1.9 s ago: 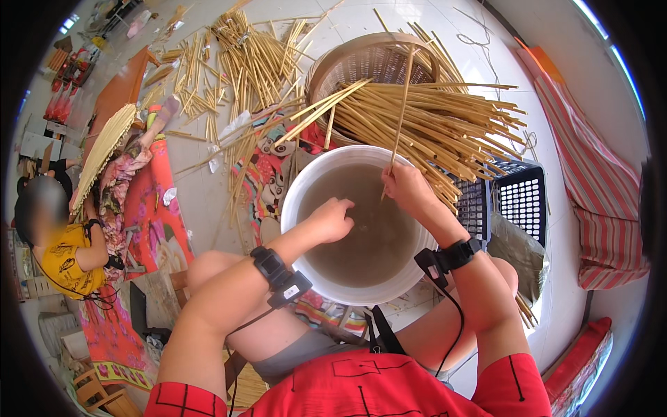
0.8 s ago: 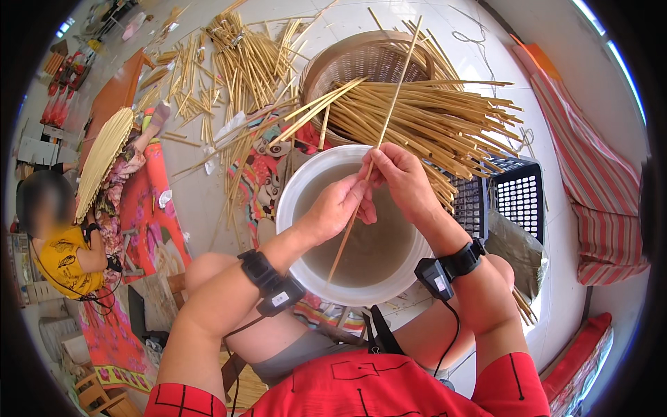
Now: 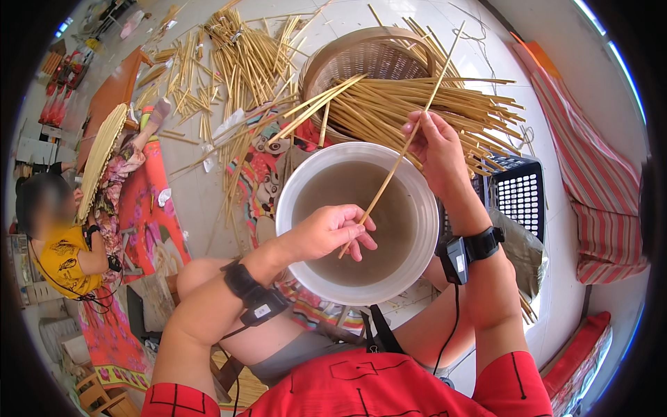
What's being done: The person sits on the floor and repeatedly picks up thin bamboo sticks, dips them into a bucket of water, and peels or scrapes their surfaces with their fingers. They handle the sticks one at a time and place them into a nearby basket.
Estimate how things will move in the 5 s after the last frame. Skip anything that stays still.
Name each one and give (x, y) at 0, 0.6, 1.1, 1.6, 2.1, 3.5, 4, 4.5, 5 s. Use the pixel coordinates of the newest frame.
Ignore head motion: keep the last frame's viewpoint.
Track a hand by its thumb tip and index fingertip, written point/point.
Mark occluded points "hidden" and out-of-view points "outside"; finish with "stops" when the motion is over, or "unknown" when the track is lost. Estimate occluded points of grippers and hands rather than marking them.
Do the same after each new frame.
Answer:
thin pale bamboo stick: (404, 148) (379, 129) (383, 128) (405, 127) (400, 126) hidden hidden hidden hidden
left hand: (364, 227)/(371, 229) (359, 204)/(363, 210) (362, 211)/(361, 212) (368, 220)/(380, 213) (365, 211)/(366, 221) (338, 225)/(328, 223) (344, 223)/(337, 219) (333, 232)/(339, 223) (331, 243)/(325, 243)
right hand: (427, 113)/(411, 116) (363, 172)/(356, 171) (369, 159)/(358, 179) (397, 135)/(384, 150) (390, 139)/(376, 153) (495, 99)/(492, 95) (375, 185)/(380, 182) (364, 239)/(358, 228) (369, 249)/(368, 245)

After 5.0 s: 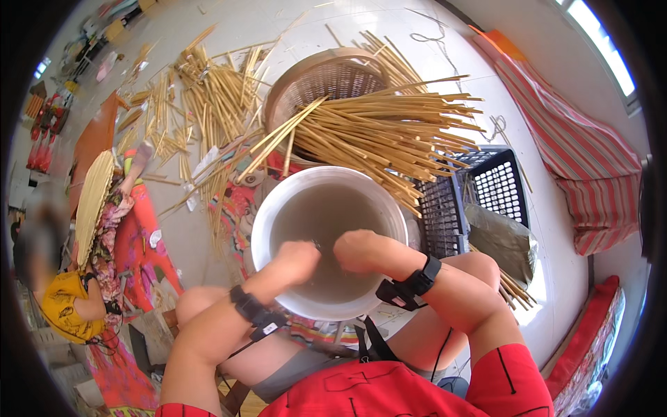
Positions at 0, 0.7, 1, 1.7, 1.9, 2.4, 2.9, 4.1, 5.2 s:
small bundle of brownish bamboo sticks: (511, 285) (511, 285) (511, 285) (511, 285) (500, 284) (497, 287) (493, 285) (508, 273) (509, 282)
left hand: (312, 264)/(307, 265) (300, 266)/(307, 260) (301, 259)/(302, 254) (302, 259)/(301, 256) (301, 260)/(299, 257) stops
right hand: (348, 265)/(348, 261) (332, 244)/(332, 236) (334, 259)/(329, 245) (509, 259)/(517, 250) (508, 277)/(517, 272) (484, 285)/(497, 282) (481, 290)/(485, 286) (505, 282)/(509, 278) (528, 301)/(527, 304)

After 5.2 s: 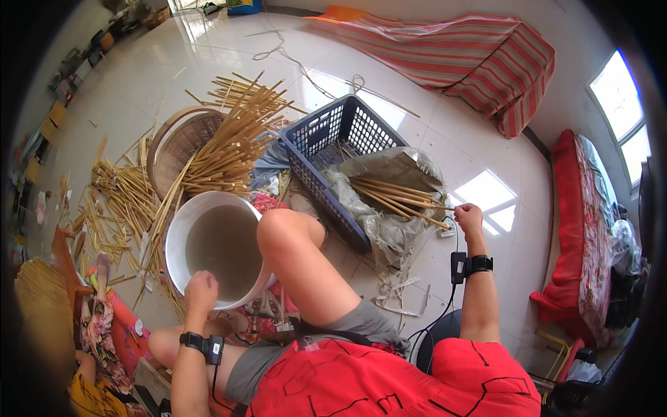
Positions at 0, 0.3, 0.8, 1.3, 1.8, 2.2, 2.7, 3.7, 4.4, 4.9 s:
thin brownish bamboo stick: (417, 203) (451, 167) (278, 183) (171, 202) (195, 199) (210, 207) (193, 201) (185, 202) (184, 198) (185, 206)
left hand: (212, 279)/(211, 280) (213, 279)/(213, 277) (195, 245)/(196, 228) (197, 235)/(207, 238) (217, 255)/(222, 255) (212, 257)/(207, 248) (212, 250)/(220, 241) (191, 232)/(202, 237) (191, 233)/(205, 235) (194, 236)/(203, 223)
right hand: (455, 205)/(456, 209) (498, 148)/(499, 153) (242, 194)/(241, 198) (211, 231)/(214, 234) (201, 232)/(200, 235) (229, 217)/(228, 216) (197, 216)/(198, 222) (184, 215)/(185, 222) (183, 218)/(187, 225) (184, 211)/(188, 219)

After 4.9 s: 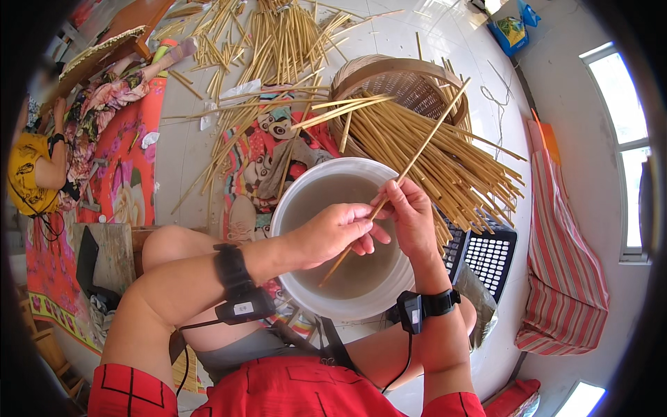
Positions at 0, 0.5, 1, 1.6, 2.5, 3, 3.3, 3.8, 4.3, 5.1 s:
thin brownish bamboo stick: (398, 182) (400, 175) (405, 174) (405, 177) (416, 180) (402, 176) (408, 176) (413, 177) (416, 177) (416, 192)
left hand: (373, 223)/(388, 216) (370, 223)/(388, 224) (369, 211)/(381, 225) (330, 236)/(330, 214) (364, 239)/(376, 236) (369, 233)/(380, 231) (369, 237)/(377, 231) (367, 251)/(369, 259) (365, 256)/(371, 261) (328, 236)/(331, 223)
right hand: (391, 184)/(381, 192) (384, 190)/(377, 197) (384, 193)/(376, 195) (378, 198)/(378, 196) (416, 174)/(404, 180) (397, 178)/(387, 191) (400, 178)/(390, 190) (404, 178)/(399, 192) (409, 175)/(407, 191) (423, 176)/(417, 180)

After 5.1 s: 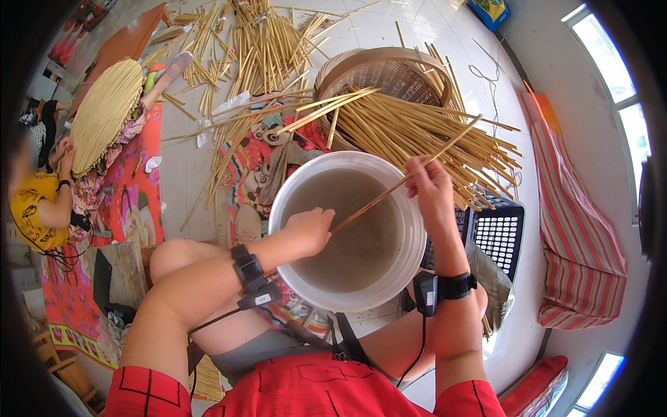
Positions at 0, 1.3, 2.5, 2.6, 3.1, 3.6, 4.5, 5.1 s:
thin brownish bamboo stick: (407, 177) (386, 185) (382, 185) (382, 185) (385, 182) (390, 174) (371, 182) (442, 168)
left hand: (329, 232)/(330, 219) (374, 205)/(379, 215) (370, 199)/(368, 216) (369, 199)/(368, 214) (367, 205)/(370, 209) (349, 215)/(347, 199) (366, 199)/(368, 208) (343, 235)/(331, 237)
right hand: (411, 160)/(406, 165) (394, 160)/(394, 172) (383, 170)/(385, 177) (383, 171)/(383, 177) (389, 164)/(388, 170) (380, 180)/(380, 180) (370, 179)/(368, 185) (474, 147)/(465, 151)

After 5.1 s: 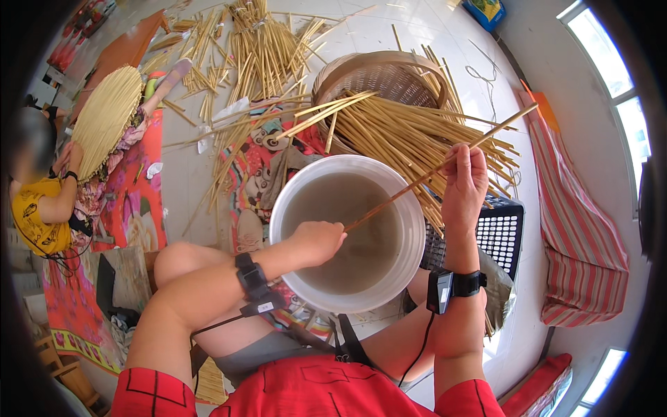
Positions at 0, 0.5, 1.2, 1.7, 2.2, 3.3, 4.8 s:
thin brownish bamboo stick: (438, 169) (373, 163) (308, 151) (403, 161) (378, 169) (374, 171) (385, 167)
left hand: (343, 237)/(331, 240) (363, 207)/(362, 191) (319, 158)/(319, 162) (344, 207)/(341, 188) (349, 210)/(354, 208) (353, 190)/(363, 205) (358, 207)/(359, 220)
right hand: (468, 147)/(460, 152) (412, 160)/(405, 156) (353, 197)/(348, 205) (367, 193)/(369, 194) (362, 191)/(359, 191) (367, 180)/(351, 191) (377, 173)/(367, 181)

